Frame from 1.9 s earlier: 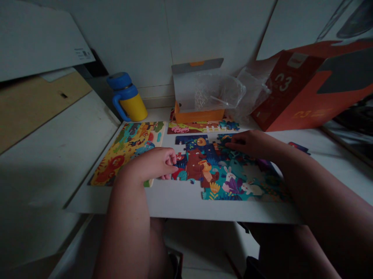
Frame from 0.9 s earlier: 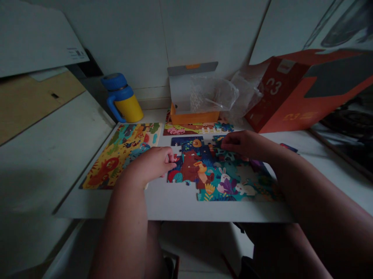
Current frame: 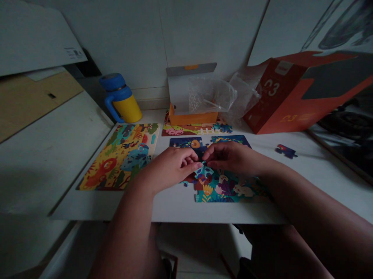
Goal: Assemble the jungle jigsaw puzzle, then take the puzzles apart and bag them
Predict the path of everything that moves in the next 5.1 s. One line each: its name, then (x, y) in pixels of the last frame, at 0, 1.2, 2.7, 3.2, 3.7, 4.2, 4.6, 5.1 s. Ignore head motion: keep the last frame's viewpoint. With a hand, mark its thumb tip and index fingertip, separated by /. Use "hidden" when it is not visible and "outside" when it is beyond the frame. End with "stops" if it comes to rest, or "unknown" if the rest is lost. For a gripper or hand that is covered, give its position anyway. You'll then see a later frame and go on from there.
teal leaf-pattern edge piece: (202, 170) (187, 174) (188, 194) (189, 195) (186, 192) stops
left hand: (202, 166)/(200, 166) (187, 178)/(189, 169) (194, 189)/(182, 184) (191, 190)/(179, 190) (183, 178)/(172, 177) (165, 154)/(159, 160) (170, 157)/(163, 165) (170, 157)/(164, 164)
right hand: (208, 166)/(204, 162) (209, 152)/(212, 151) (211, 152)/(212, 152) (211, 152)/(213, 152) (211, 151)/(213, 152) (242, 130)/(240, 129) (223, 138)/(221, 132) (220, 138)/(220, 128)

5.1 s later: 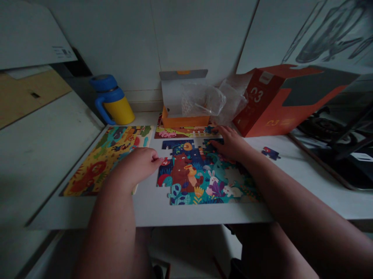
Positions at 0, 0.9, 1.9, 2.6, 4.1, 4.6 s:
turquoise puzzle piece: (212, 130) (211, 129) (165, 149) (162, 149) stops
dark blue puzzle piece: hidden (209, 130) (180, 146) (189, 140) (198, 141) (199, 143)
left hand: (163, 160)/(156, 167) (160, 159)/(156, 164) (166, 151)/(165, 157) (158, 150)/(157, 156) stops
right hand: (212, 141)/(212, 132) (212, 138)/(212, 128) (184, 150)/(184, 142) (194, 140)/(189, 136) (203, 141)/(197, 137) (200, 144)/(196, 140)

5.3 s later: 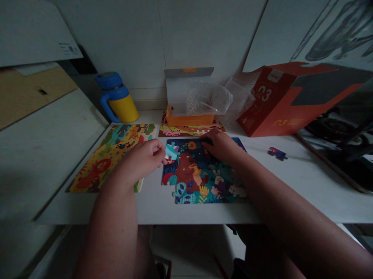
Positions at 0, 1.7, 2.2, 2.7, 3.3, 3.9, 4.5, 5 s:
turquoise puzzle piece: (171, 152) (155, 182) (151, 179) (131, 170) (108, 159) (112, 162) (139, 171) (148, 172)
blue and red puzzle piece: (277, 153) (276, 155) (243, 149) (189, 139) (177, 148) (169, 152) (171, 154) hidden
left hand: (165, 153)/(165, 155) (150, 182)/(141, 190) (144, 179)/(137, 186) unknown
right hand: (204, 143)/(201, 139) (273, 157)/(286, 158) unknown

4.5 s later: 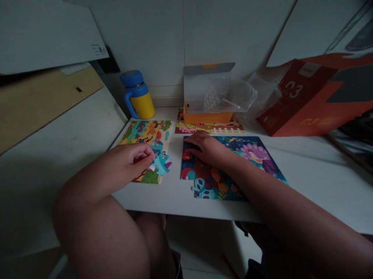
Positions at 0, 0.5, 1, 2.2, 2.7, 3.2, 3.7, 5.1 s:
turquoise puzzle piece: (161, 163) (169, 165) (184, 150) (188, 141) (189, 141) (189, 141) (189, 142) (244, 140)
teal leaf-pattern corner piece: (160, 149) (160, 149) (160, 149) (169, 159) (170, 170) (187, 184) (188, 187) (188, 193)
left hand: (156, 157)/(151, 164) (166, 158)/(160, 164) (163, 145)/(161, 144) (175, 154)/(171, 154) (173, 167)/(174, 165) (186, 181)/(182, 179) (183, 182)/(182, 181) (218, 167)/(212, 168)
right hand: (190, 150)/(183, 142) (188, 151)/(184, 148) (189, 149)/(187, 146) (196, 140)/(194, 137) (196, 140)/(194, 137) (196, 141)/(194, 138) (197, 141)/(194, 138) (258, 139)/(251, 136)

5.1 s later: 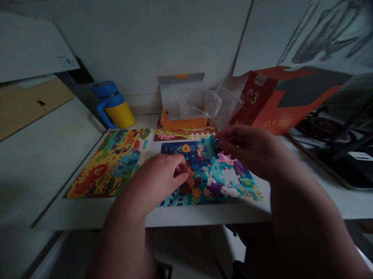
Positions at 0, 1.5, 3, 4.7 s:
turquoise puzzle piece: (209, 146) (231, 173) hidden hidden
left hand: (189, 174)/(184, 175) (194, 169)/(190, 173) (185, 159)/(171, 147) (146, 151)/(147, 159)
right hand: (218, 146)/(216, 142) (230, 176)/(228, 169) (209, 173)/(219, 155) unknown

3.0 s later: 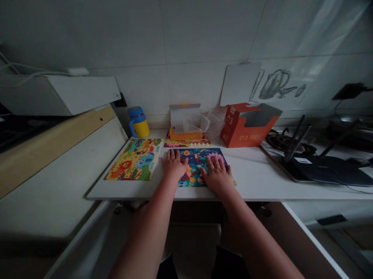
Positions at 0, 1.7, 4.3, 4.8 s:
left hand: (186, 158)/(177, 151) (162, 150)/(162, 156) unknown

